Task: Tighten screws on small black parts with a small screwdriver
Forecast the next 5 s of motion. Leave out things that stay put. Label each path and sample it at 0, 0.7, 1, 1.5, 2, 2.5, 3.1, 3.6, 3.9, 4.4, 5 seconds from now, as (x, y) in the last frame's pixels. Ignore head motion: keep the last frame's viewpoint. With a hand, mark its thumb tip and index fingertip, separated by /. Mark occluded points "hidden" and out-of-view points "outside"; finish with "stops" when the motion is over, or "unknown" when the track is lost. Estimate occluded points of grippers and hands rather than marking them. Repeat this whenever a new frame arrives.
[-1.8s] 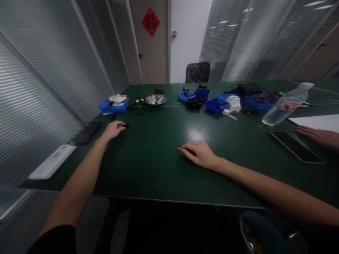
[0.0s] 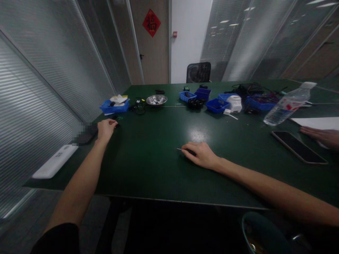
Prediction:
small black plastic part: (117, 126) (116, 126) (116, 126) (117, 126) (116, 126) (139, 125) (172, 151) (173, 153) stops
left hand: (117, 123)/(116, 122) (118, 124)/(117, 124) (117, 125)/(116, 125) (118, 125)/(116, 125) (118, 125)/(117, 125) (141, 125)/(141, 124) (175, 156)/(176, 153) stops

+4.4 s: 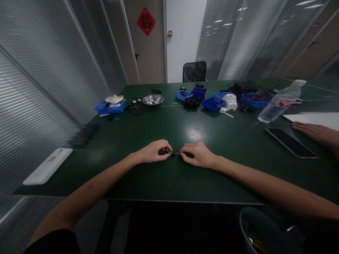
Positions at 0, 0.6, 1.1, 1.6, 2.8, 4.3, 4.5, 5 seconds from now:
small screwdriver: (183, 154) (183, 154) (183, 146) (183, 153) stops
small black plastic part: (171, 154) (171, 154) (172, 153) (173, 154) (151, 141) (109, 127) stops
left hand: (170, 156)/(172, 154) (171, 156)/(174, 154) (173, 158)/(175, 154) (170, 157)/(172, 154) (149, 141)/(152, 139) (105, 124)/(103, 124) (106, 124)/(105, 121) (110, 124)/(109, 123)
right hand: (182, 155)/(180, 156) (182, 155)/(180, 156) (183, 148)/(180, 147) (183, 155)/(181, 156) (182, 153)/(180, 152) stops

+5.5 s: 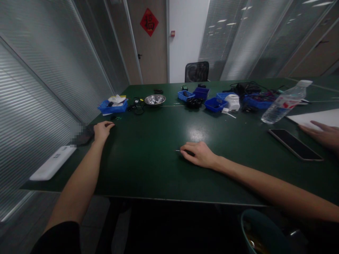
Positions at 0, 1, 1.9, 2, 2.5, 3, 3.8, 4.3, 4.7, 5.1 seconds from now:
small black plastic part: (112, 126) (112, 126) hidden hidden hidden hidden (110, 125) (111, 126) (111, 126) (159, 136)
left hand: (113, 125)/(112, 124) (113, 126)/(112, 125) (113, 127)/(112, 127) (113, 127)/(112, 127) (113, 127)/(112, 127) (113, 127)/(112, 126) (114, 125)/(113, 124) (114, 125)/(112, 126) (115, 126)/(114, 126) (158, 137)/(158, 136)

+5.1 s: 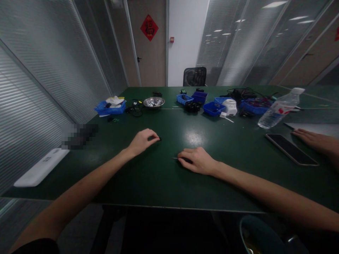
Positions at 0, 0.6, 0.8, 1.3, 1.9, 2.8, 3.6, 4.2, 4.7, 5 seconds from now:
small black plastic part: (157, 139) (169, 158) (169, 158) (168, 158) (169, 158) (169, 158) (170, 158) (168, 157) stops
left hand: (157, 140)/(157, 139) (170, 164)/(173, 155) (169, 163)/(172, 155) (169, 163)/(178, 153) stops

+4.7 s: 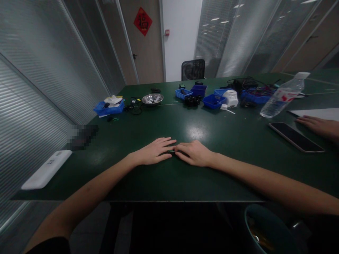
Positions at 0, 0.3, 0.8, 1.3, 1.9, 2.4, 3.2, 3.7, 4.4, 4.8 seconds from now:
small screwdriver: (179, 152) (179, 151) (181, 149) (181, 151) (184, 144) (197, 129) stops
small black plastic part: (169, 152) (170, 151) (170, 150) (170, 151) (172, 147) (165, 139) (164, 142) stops
left hand: (171, 157)/(180, 148) (171, 158)/(180, 149) (171, 158)/(179, 148) (171, 158)/(180, 149) (171, 157)/(179, 148) (165, 143)/(170, 136) (165, 150)/(165, 133) (165, 150)/(175, 144) (121, 130)/(130, 125) (110, 129)/(112, 126)
right hand: (177, 155)/(176, 153) (178, 154)/(175, 152) (178, 151)/(177, 149) (179, 154)/(176, 154) (181, 145)/(180, 145) (191, 128)/(190, 130) (195, 129)/(196, 129) stops

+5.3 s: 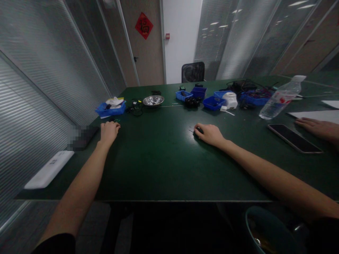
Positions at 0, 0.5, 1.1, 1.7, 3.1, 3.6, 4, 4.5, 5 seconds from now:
left hand: (120, 127)/(120, 127) (117, 127)/(118, 128) (107, 121)/(107, 120) (106, 123)/(107, 121) (114, 128)/(116, 122) (113, 130)/(118, 126) (115, 130)/(117, 126) (113, 130)/(112, 131) (115, 125)/(115, 122)

